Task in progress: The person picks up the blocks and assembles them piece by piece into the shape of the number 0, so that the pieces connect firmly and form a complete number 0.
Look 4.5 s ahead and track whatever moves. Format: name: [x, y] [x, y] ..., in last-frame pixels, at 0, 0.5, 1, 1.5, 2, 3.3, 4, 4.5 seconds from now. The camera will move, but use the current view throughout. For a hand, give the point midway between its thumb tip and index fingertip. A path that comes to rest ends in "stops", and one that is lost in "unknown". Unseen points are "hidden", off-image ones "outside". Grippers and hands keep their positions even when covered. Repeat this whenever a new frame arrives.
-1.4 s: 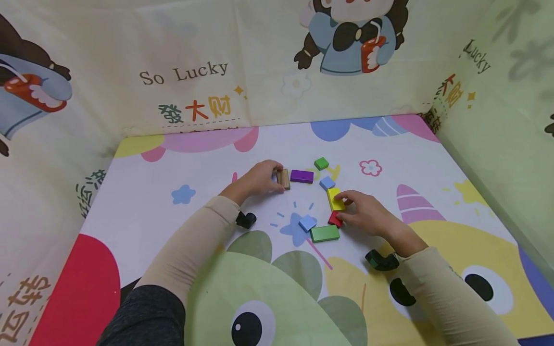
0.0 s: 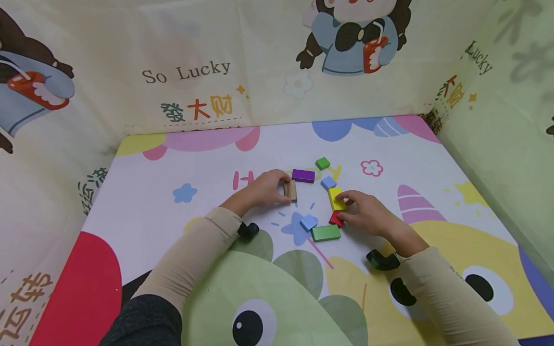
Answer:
natural wood rectangular block: [291, 191] [294, 194] [297, 196] [299, 198] [301, 199] stops
left hand: [290, 192] [293, 195] [296, 197] [299, 199] stops

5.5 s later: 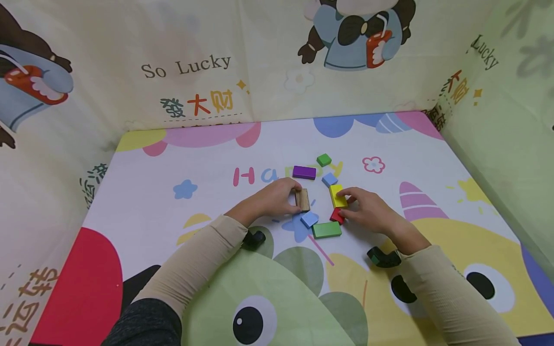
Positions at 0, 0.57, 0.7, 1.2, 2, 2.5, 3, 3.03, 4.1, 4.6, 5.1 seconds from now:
left hand: [301, 201] [301, 201] [301, 201] [300, 200] [300, 201] [301, 201] [301, 201] [301, 201] [306, 189] [309, 181] [315, 172]

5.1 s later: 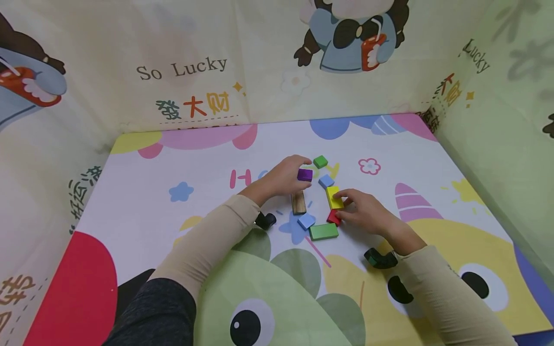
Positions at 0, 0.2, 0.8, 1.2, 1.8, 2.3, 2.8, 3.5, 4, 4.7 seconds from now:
left hand: [312, 174] [314, 172] [322, 164] [323, 160] [323, 157] [323, 158] [323, 160] [320, 161] [323, 158] [325, 163]

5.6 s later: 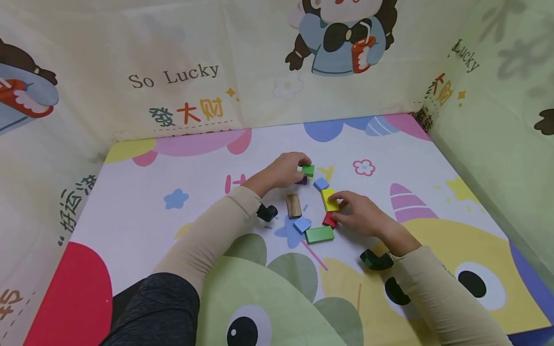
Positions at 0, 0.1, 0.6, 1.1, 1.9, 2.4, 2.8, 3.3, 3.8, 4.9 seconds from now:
small green square block: [308, 171] [307, 171] [299, 175] [294, 180] [288, 187] [287, 186] [287, 184] [288, 182] [288, 182] [293, 185]
left hand: [308, 170] [307, 170] [298, 174] [292, 179] [285, 186] [284, 185] [284, 180] [288, 182] stops

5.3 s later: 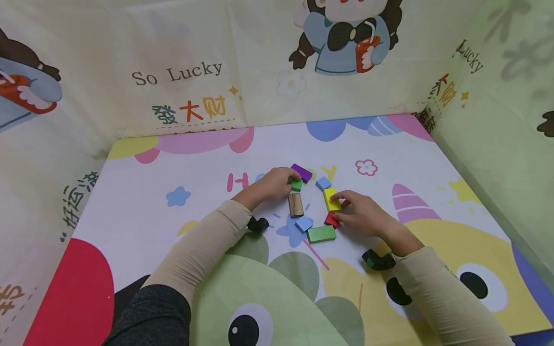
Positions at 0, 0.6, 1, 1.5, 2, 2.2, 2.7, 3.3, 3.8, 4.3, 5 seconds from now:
left hand: [295, 182] [295, 184] [294, 184] [294, 184] [295, 185] [295, 185] [295, 185] [295, 185] [294, 183] [296, 185] [299, 195]

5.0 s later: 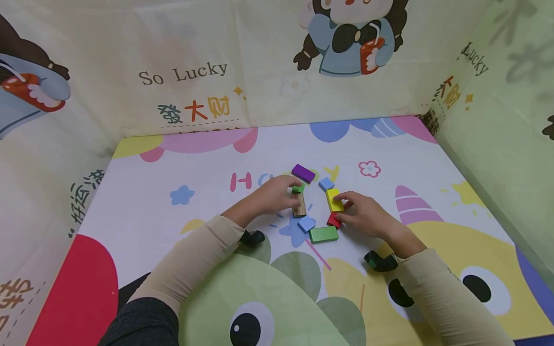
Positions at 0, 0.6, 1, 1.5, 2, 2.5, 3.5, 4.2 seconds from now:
left hand: [302, 195] [304, 207] [306, 213] stops

